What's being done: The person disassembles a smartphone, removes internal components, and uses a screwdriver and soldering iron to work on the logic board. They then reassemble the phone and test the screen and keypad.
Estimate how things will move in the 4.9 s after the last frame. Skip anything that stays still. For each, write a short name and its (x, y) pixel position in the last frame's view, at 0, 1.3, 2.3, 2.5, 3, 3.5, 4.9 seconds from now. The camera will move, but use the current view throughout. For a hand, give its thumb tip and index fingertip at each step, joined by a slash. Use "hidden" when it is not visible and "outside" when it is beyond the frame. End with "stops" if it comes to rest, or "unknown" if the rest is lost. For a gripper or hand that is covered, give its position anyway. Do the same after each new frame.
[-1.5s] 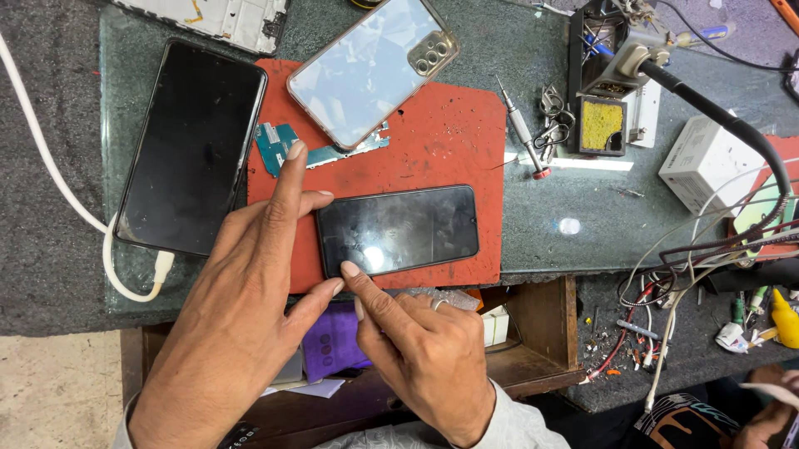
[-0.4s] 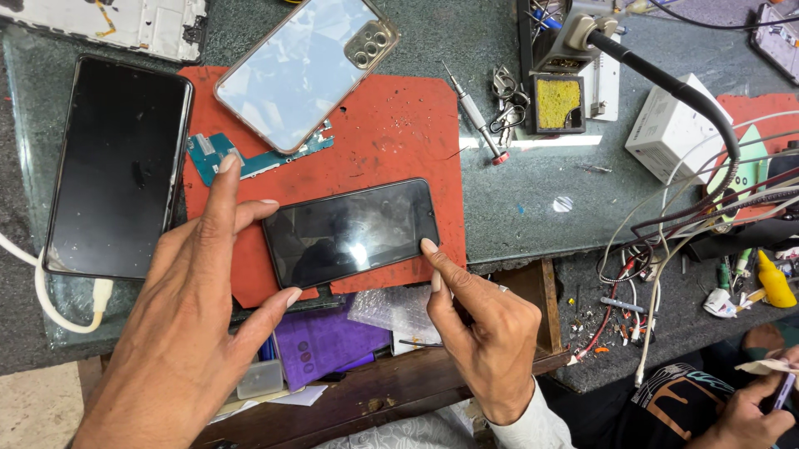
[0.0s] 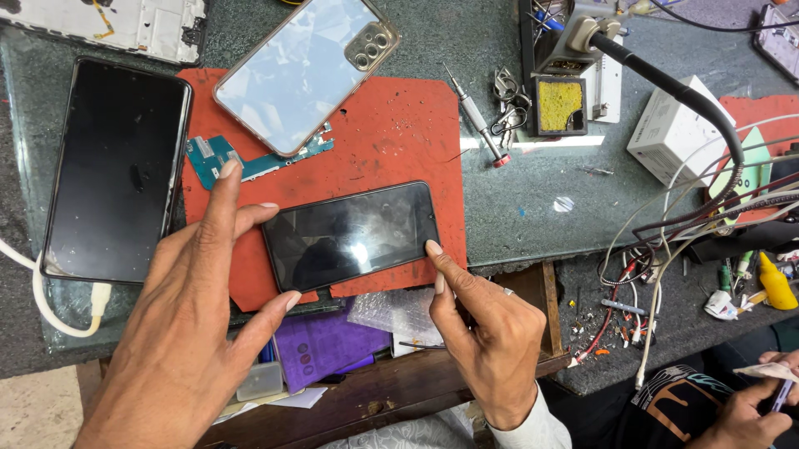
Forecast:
left hand: (288, 305)/(215, 169) (288, 302)/(215, 167) (288, 302)/(213, 167) (289, 300)/(213, 168) (288, 302)/(210, 164) (288, 302)/(206, 167) (287, 303)/(196, 167)
right hand: (440, 280)/(437, 241) (444, 258)/(431, 214) (436, 223)/(425, 187) (435, 219)/(424, 186) (420, 225)/(409, 190) (403, 231)/(388, 193) (365, 263)/(337, 220)

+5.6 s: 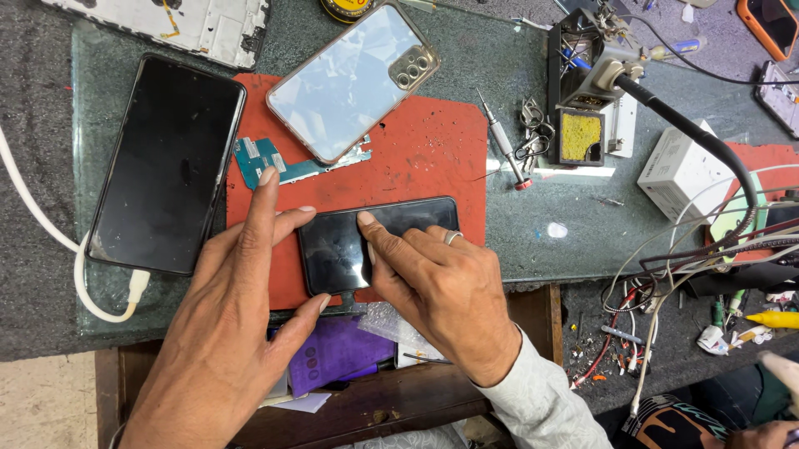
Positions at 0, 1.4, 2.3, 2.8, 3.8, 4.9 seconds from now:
black smartphone with notch screen: (375, 244) (378, 240) (405, 293) (399, 302) (386, 252) (395, 248)
left hand: (321, 308)/(256, 170) (374, 306)/(354, 196) (404, 332)/(379, 288) (400, 340)/(376, 293) (334, 283)/(376, 238) (399, 345)/(363, 216)
right hand: (374, 257)/(360, 209) (460, 310)/(463, 290) (500, 259)/(476, 226) (477, 277)/(468, 248) (496, 270)/(442, 236) (435, 283)/(441, 253)

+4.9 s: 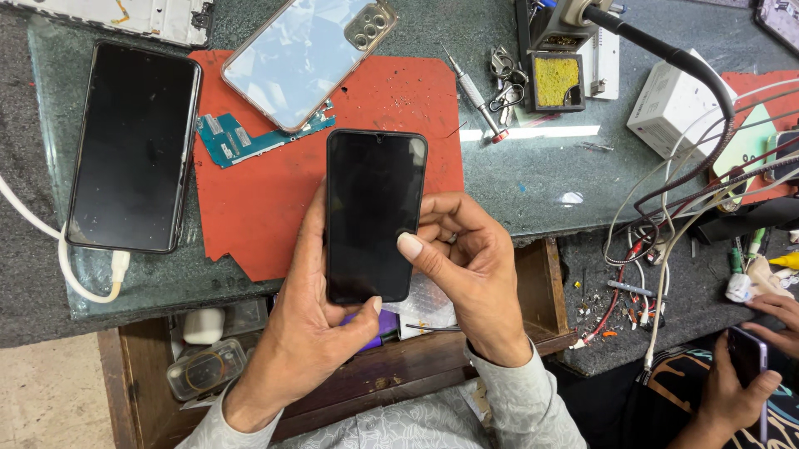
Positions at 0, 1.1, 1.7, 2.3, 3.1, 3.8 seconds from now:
black smartphone with notch screen: (373, 217) (384, 218) (446, 210) (447, 199) (410, 224) (372, 207)
clear phone case with pale blue back: (310, 56) (310, 56) (310, 56) (330, 111) (345, 216) (326, 188)
left hand: (374, 306)/(326, 180) (334, 331)/(344, 200) (268, 33)/outside (290, 127)/(246, 22) (339, 262)/(338, 195) (324, 228)/(328, 183)
right hand: (405, 242)/(410, 212) (420, 230)/(415, 202) (483, 207)/(461, 171) (485, 230)/(482, 173) (460, 237)/(468, 198) (390, 264)/(412, 179)

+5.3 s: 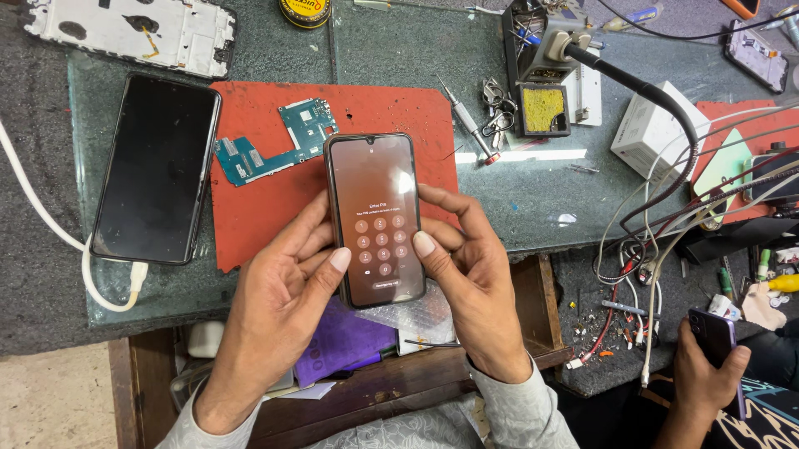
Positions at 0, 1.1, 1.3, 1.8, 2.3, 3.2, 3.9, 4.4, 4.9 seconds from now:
black smartphone with notch screen: (377, 221) (345, 224) (343, 221) (358, 226) (387, 193) (385, 192) (441, 109) hidden hidden
clear phone case with pale blue back: (332, 215) (337, 221) (340, 219) (355, 223) (387, 190) (385, 189) (457, 95) hidden hidden
left hand: (346, 254)/(335, 186) (329, 264)/(336, 216) (327, 255)/(334, 210) (336, 266)/(338, 209) (359, 297)/(365, 245) (351, 284)/(352, 235) (380, 292)/(365, 242) (329, 280)/(335, 254) (328, 285)/(331, 254)
right hand: (420, 239)/(422, 189) (416, 283)/(406, 239) (412, 293)/(407, 252) (409, 297)/(409, 270) (424, 279)/(424, 251) (439, 259)/(425, 229) (386, 203)/(463, 94) unknown

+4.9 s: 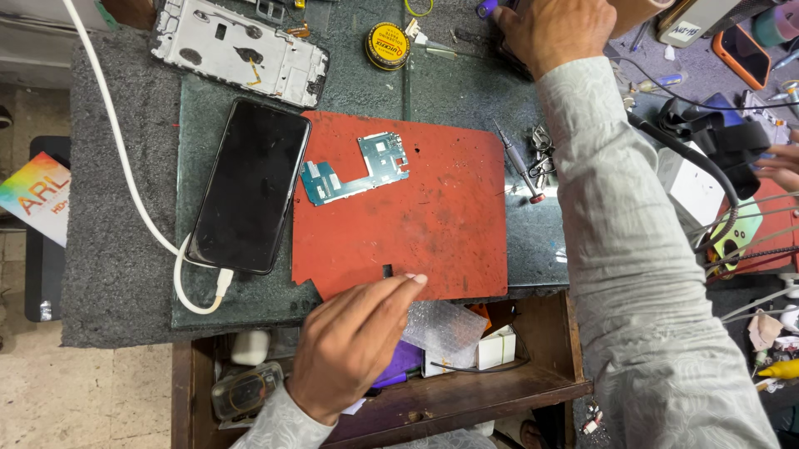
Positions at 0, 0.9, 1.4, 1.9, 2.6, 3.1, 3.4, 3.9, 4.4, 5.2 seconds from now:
large black smartphone with charging lead: (247, 186) (262, 169) (263, 166) (256, 89) stops
white charging cable: (178, 269) (178, 269) (140, 154) (161, 179) (189, 214) stops
teal logic board: (357, 182) (361, 193) (416, 230) (431, 236) (438, 237) (422, 239) (419, 238) (417, 194) (411, 233) (419, 239)
soldering iron with black handle: (658, 135) (658, 135) (658, 135) (658, 135) (658, 135) (669, 147) (664, 145) (666, 153) (664, 146) (554, 273)
left hand: (404, 305)/(414, 276) (304, 200)/(212, 105) (294, 195)/(202, 95) (254, 128)/(201, 18) (405, 224)/(401, 163) (400, 262)/(404, 208) (398, 263)/(401, 220) (398, 210)/(384, 203) (395, 254)/(392, 228) (438, 245)/(453, 193)
right hand: (493, 10)/(535, 3) (387, 203)/(387, 129) (447, 245)/(448, 182) (461, 246)/(469, 198) (543, 201)/(551, 190) (653, 117)/(655, 114) (635, 110)/(622, 105) (631, 115)/(627, 114) (631, 115)/(626, 114) (507, 241)/(502, 227)

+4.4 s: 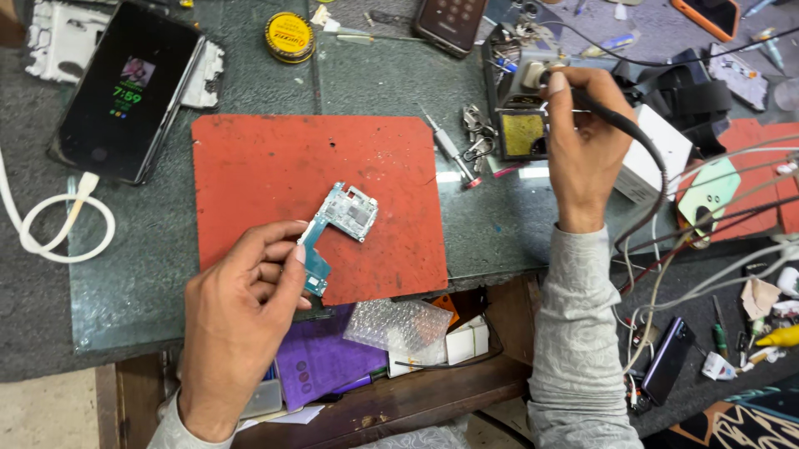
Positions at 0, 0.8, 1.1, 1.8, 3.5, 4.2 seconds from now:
soldering iron with black handle: (598, 109) (485, 259) (482, 261) (517, 277) (518, 264) (512, 262)
left hand: (303, 254)/(301, 227) (349, 240)/(357, 184) (345, 247)/(334, 194) (444, 145)/(433, 145) (330, 35)/(322, 12) (322, 74)/(315, 43)
right hand: (555, 78)/(552, 78) (427, 229)/(423, 214) (419, 231)/(432, 222) (489, 223)/(503, 218) (493, 207)/(503, 196) (478, 210)/(485, 191)

